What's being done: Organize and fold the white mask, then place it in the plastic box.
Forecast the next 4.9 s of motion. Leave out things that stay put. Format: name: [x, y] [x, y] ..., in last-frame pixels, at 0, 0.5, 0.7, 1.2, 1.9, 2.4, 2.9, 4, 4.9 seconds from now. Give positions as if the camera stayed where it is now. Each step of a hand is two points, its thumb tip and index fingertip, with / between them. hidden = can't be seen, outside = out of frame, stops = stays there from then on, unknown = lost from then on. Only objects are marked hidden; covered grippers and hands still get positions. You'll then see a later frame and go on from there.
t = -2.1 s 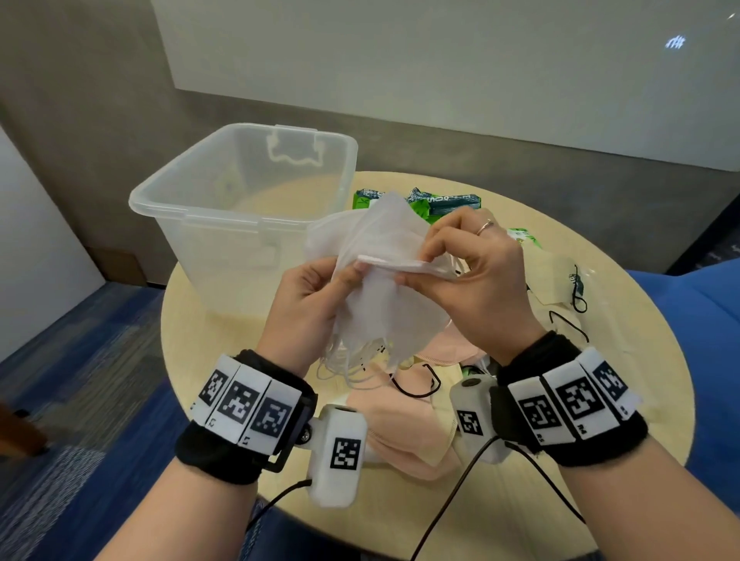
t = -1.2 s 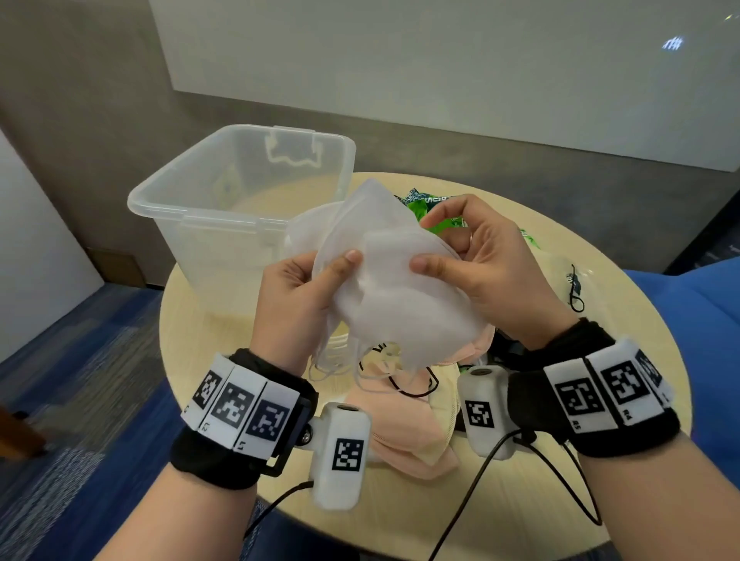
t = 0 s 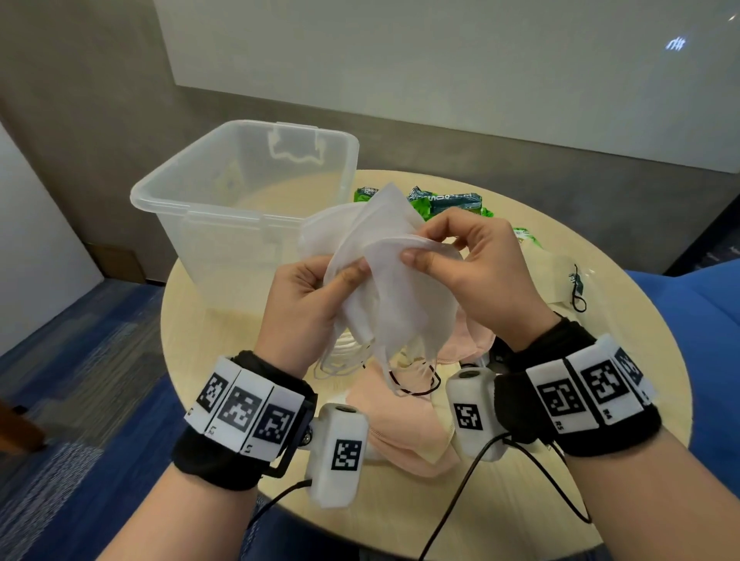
stack of white masks: [379, 272] [384, 276] [383, 277] [384, 280] [378, 268] [384, 278] [376, 272] [376, 285] [384, 293]
left hand: [365, 264]/[375, 279] [365, 257]/[374, 280] [371, 264]/[380, 279] [363, 264]/[365, 241] [336, 253]/[336, 232] [343, 256]/[345, 233] [345, 254]/[344, 229] [373, 284]/[376, 247] [350, 253]/[388, 262]
right hand: [402, 252]/[416, 248] [412, 257]/[425, 250] [407, 261]/[404, 231] [407, 273]/[419, 267] [448, 271]/[455, 233] [430, 300]/[398, 266] [444, 302]/[448, 272] [386, 275]/[404, 257] [395, 279]/[414, 229]

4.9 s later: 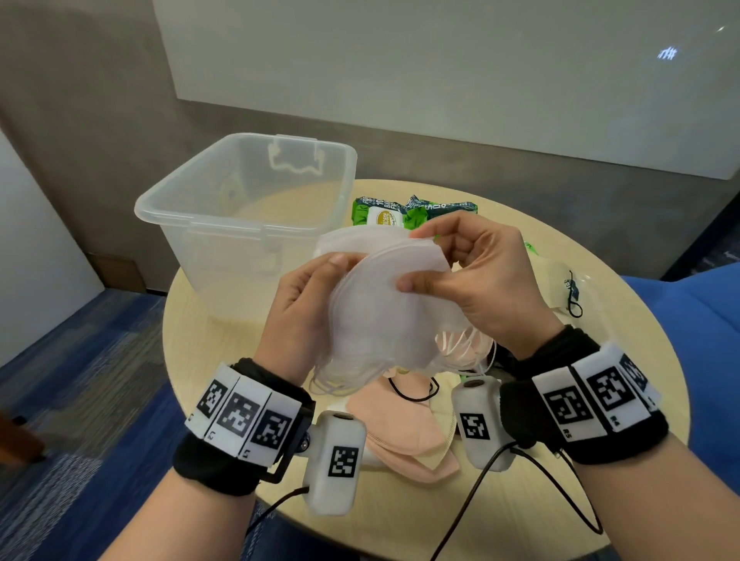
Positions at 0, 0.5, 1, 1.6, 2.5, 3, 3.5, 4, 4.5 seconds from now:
stack of white masks: [382, 301] [387, 295] [403, 249] [408, 251] [365, 290] [385, 306] [384, 310] [394, 316] [396, 315]
left hand: [349, 262]/[385, 271] [388, 290]/[377, 264] [361, 283]/[359, 237] [370, 291]/[324, 211] [367, 280]/[373, 253] [375, 293]/[362, 218] [362, 288]/[377, 245] [361, 291]/[369, 251] [381, 303]/[374, 245]
right hand: [392, 288]/[410, 239] [394, 276]/[421, 259] [468, 215]/[471, 206] [474, 190]/[481, 191] [374, 259]/[359, 246] [379, 283]/[387, 239] [386, 278]/[401, 271] [396, 291]/[408, 275] [390, 286]/[393, 251]

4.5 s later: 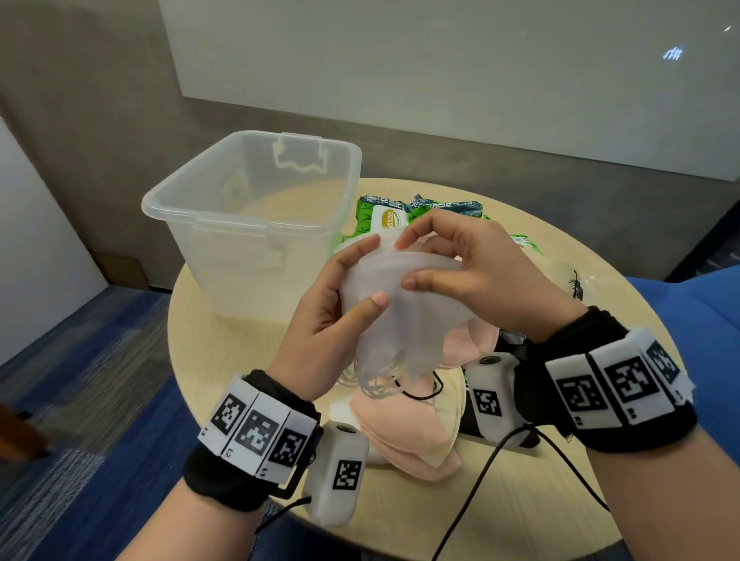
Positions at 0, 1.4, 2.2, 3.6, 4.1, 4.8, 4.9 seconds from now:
left hand: [388, 299]/[381, 242] [369, 279]/[362, 214] [365, 287]/[349, 214] [359, 277]/[380, 244] [372, 286]/[388, 247] [384, 293]/[398, 280] [380, 288]/[392, 272]
right hand: [396, 283]/[400, 248] [397, 273]/[398, 240] [395, 257]/[392, 249] [403, 282]/[413, 274] [388, 290]/[407, 245] [376, 288]/[408, 225] [384, 294]/[404, 248]

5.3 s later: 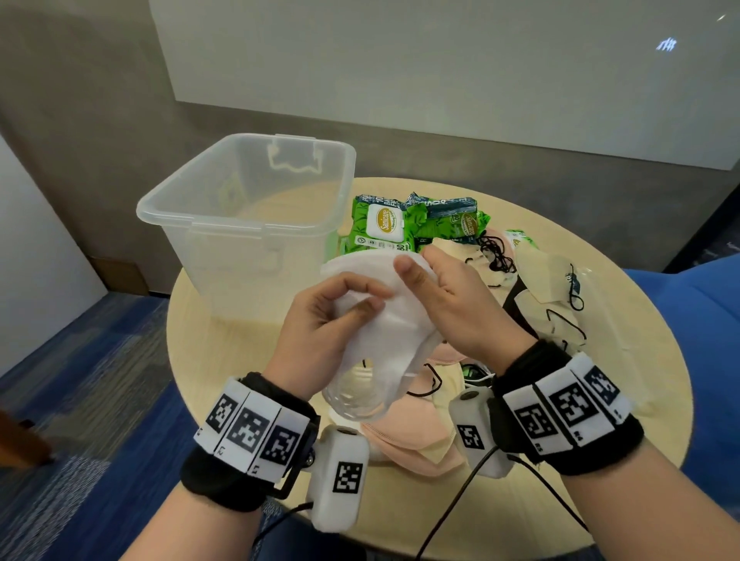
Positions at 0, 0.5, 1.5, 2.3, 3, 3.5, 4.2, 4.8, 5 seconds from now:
stack of white masks: [382, 322] [376, 294] [314, 278] [280, 288] [318, 298] [319, 278] [329, 267] [334, 274] [321, 272]
single white mask: [347, 425] [347, 425] [347, 425] [340, 425] [372, 318] [341, 342] [337, 351] [347, 357] [352, 331]
left hand: [385, 301]/[394, 297] [366, 292]/[382, 284] [301, 292]/[303, 265] [264, 301]/[268, 273] [307, 297]/[320, 286] [317, 263]/[347, 291] [333, 281]/[331, 281] [350, 287]/[353, 284] [318, 269]/[343, 274]
right hand: [389, 260]/[421, 285] [382, 288]/[392, 247] [348, 351]/[356, 291] [365, 415]/[364, 416] [403, 280]/[390, 264] [383, 308]/[369, 263] [369, 335]/[403, 358] [345, 304]/[373, 294] [371, 272]/[380, 271]

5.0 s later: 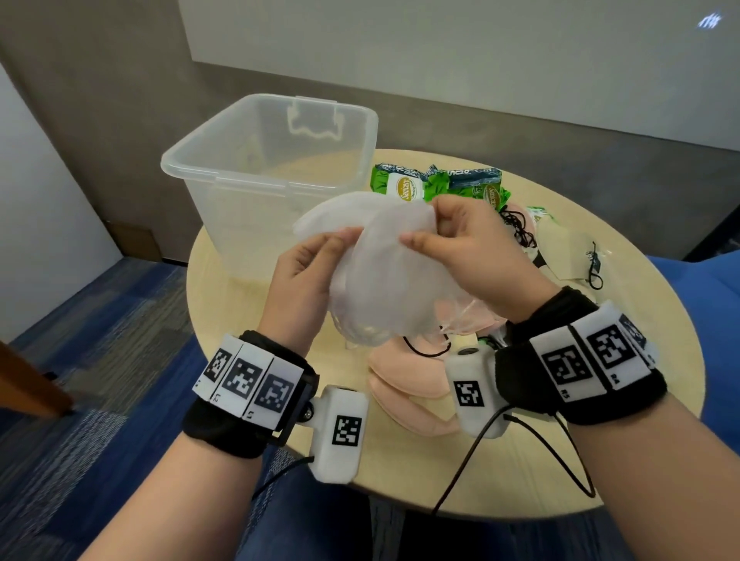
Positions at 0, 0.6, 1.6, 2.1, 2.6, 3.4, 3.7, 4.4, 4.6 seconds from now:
stack of white masks: [347, 231] [389, 251] [391, 262] [392, 268] [392, 272] [374, 260] [371, 258] [376, 261] [375, 264]
left hand: [344, 228]/[368, 234] [370, 249]/[371, 219] [376, 254]/[386, 237] [381, 270]/[391, 245] [378, 263]/[386, 247] [359, 251]/[370, 235] stops
right hand: [396, 234]/[405, 234] [423, 216]/[405, 202] [399, 231]/[420, 214] [417, 210]/[420, 207] [413, 229]/[427, 227] [407, 221]/[425, 221] [403, 230]/[412, 239] [401, 240]/[412, 243] [394, 244]/[411, 243]

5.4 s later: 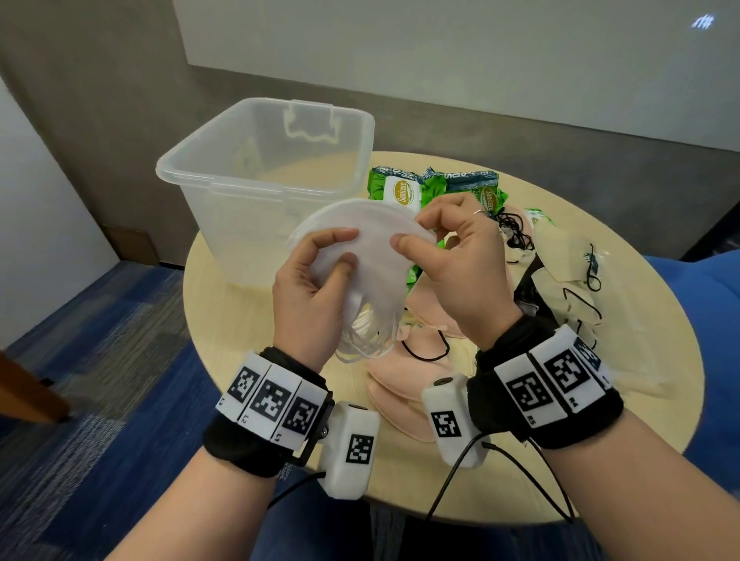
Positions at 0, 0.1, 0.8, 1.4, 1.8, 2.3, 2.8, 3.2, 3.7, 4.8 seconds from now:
stack of white masks: [368, 264] [367, 264] [371, 269] [369, 278] [356, 264] [364, 264] [361, 265] [361, 264] [357, 263] [347, 260]
beige masks with black loops: [516, 257] [516, 257] [516, 257] [516, 257] [516, 257] [473, 233] [440, 266] [470, 256] [467, 277] [408, 320]
pink mask: [430, 304] [430, 304] [430, 304] [430, 304] [430, 304] [430, 304] [457, 304] [448, 306] [441, 314] [458, 350]
left hand: [351, 257]/[357, 236] [350, 255]/[355, 235] [351, 254]/[360, 236] [360, 278]/[369, 255] [344, 269]/[354, 245] [353, 269]/[365, 252] [351, 271]/[362, 255] [351, 269]/[363, 255] [346, 269]/[356, 250] [339, 266]/[345, 241]
right hand: [390, 234]/[413, 233] [391, 233]/[413, 230] [388, 246]/[386, 241] [401, 280]/[411, 250] [469, 252]/[488, 236] [468, 256]/[477, 255] [423, 280]/[424, 277] [457, 251]/[447, 211] [448, 256]/[465, 247] [492, 306]/[497, 296]

